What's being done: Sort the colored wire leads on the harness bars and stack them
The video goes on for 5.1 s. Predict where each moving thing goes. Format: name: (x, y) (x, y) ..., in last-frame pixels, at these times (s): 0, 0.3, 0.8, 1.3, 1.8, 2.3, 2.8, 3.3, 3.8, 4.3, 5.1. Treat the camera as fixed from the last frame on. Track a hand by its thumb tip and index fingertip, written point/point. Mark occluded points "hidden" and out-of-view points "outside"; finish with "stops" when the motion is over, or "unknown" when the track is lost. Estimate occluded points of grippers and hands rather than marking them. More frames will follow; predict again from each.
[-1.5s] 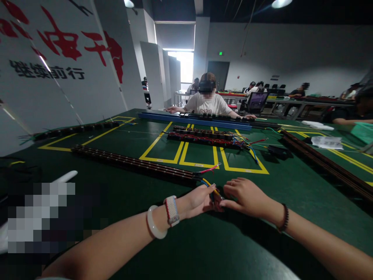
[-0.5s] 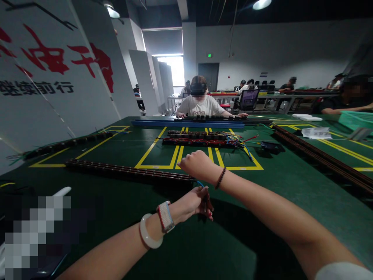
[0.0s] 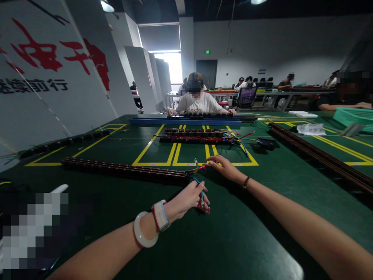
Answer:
left hand: (205, 183)/(206, 190) (206, 181)/(202, 195) (204, 186)/(196, 198) (203, 182)/(209, 184) (208, 192)/(212, 195) (210, 192)/(215, 195) (203, 181)/(208, 188) (205, 179)/(208, 183) (205, 178)/(212, 180) (207, 179)/(214, 181) (207, 180)/(214, 185)
right hand: (210, 163)/(207, 163) (207, 167)/(206, 169) (207, 167)/(206, 169) (190, 200)/(179, 191) (199, 181)/(203, 168) (197, 182)/(203, 170) (199, 183)/(206, 178) (205, 181)/(205, 179) (207, 175)/(208, 181) (205, 182)/(212, 187) (206, 190)/(209, 194)

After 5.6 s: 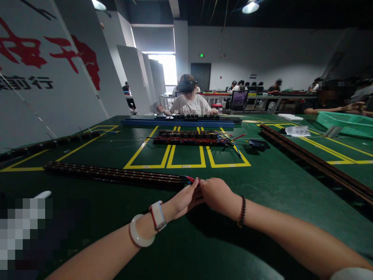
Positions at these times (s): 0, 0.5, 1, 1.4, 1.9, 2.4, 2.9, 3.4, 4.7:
left hand: (201, 180)/(208, 185) (201, 182)/(205, 186) (200, 183)/(203, 185) (199, 181)/(203, 185) (202, 183)/(207, 185) (201, 184)/(205, 191) (202, 183)/(201, 195) (201, 183)/(205, 190) (199, 185)/(201, 190)
right hand: (202, 190)/(201, 188) (202, 191)/(198, 181) (206, 188)/(204, 187) (204, 189)/(202, 188) (203, 182)/(209, 185) (202, 170)/(207, 177) (187, 154)/(194, 160) (205, 195)/(204, 188) (181, 155)/(180, 162)

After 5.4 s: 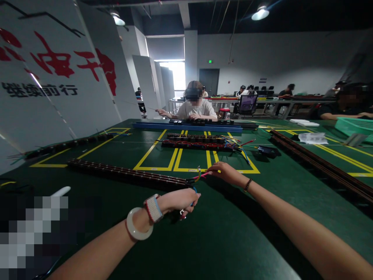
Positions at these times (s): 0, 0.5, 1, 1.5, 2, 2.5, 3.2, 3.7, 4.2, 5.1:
left hand: (207, 196)/(197, 206) (205, 195)/(200, 211) (209, 190)/(218, 199) (207, 192)/(211, 199) (206, 189)/(211, 193) (205, 190)/(211, 192) (209, 191)/(214, 192) (210, 191)/(214, 197) (211, 192)/(213, 196) (212, 191)/(211, 197)
right hand: (208, 174)/(207, 174) (210, 168)/(208, 161) (184, 186)/(183, 172) (199, 211)/(205, 188) (205, 187)/(201, 176) (204, 205)/(211, 195) (208, 208)/(208, 204) (213, 199)/(209, 198) (212, 204)/(206, 194) (216, 205)/(213, 202)

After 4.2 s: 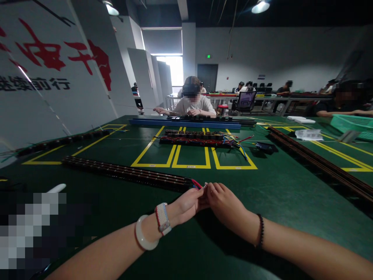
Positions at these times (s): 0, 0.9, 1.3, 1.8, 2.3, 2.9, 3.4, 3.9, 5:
left hand: (209, 188)/(211, 192) (210, 187)/(209, 193) (210, 187)/(215, 193) (208, 187)/(212, 197) (208, 186)/(211, 197) (209, 185)/(213, 197) (206, 186)/(209, 195) (206, 185)/(205, 194) (203, 192)/(197, 204)
right hand: (210, 200)/(205, 190) (214, 201)/(211, 197) (212, 188)/(218, 194) (209, 164)/(214, 173) (201, 159)/(210, 170) (212, 192)/(219, 199) (205, 177)/(212, 182) (178, 161)/(180, 164) (205, 169)/(210, 175)

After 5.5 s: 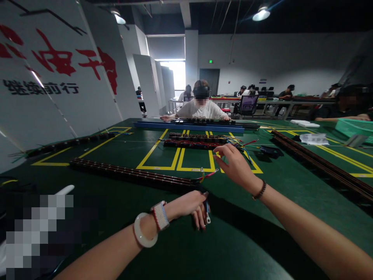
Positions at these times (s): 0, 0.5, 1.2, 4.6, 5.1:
long black harness bar with red, yellow and blue leads: (133, 173) (132, 175) (137, 176) hidden (338, 177)
right hand: (215, 160)/(213, 157) (170, 185)/(175, 176) (198, 191)/(201, 171) unknown

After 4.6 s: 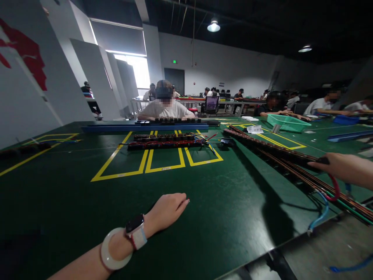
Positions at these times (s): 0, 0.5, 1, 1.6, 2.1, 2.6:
long black harness bar with red, yellow and blue leads: hidden (263, 154) (267, 155) (226, 141) stops

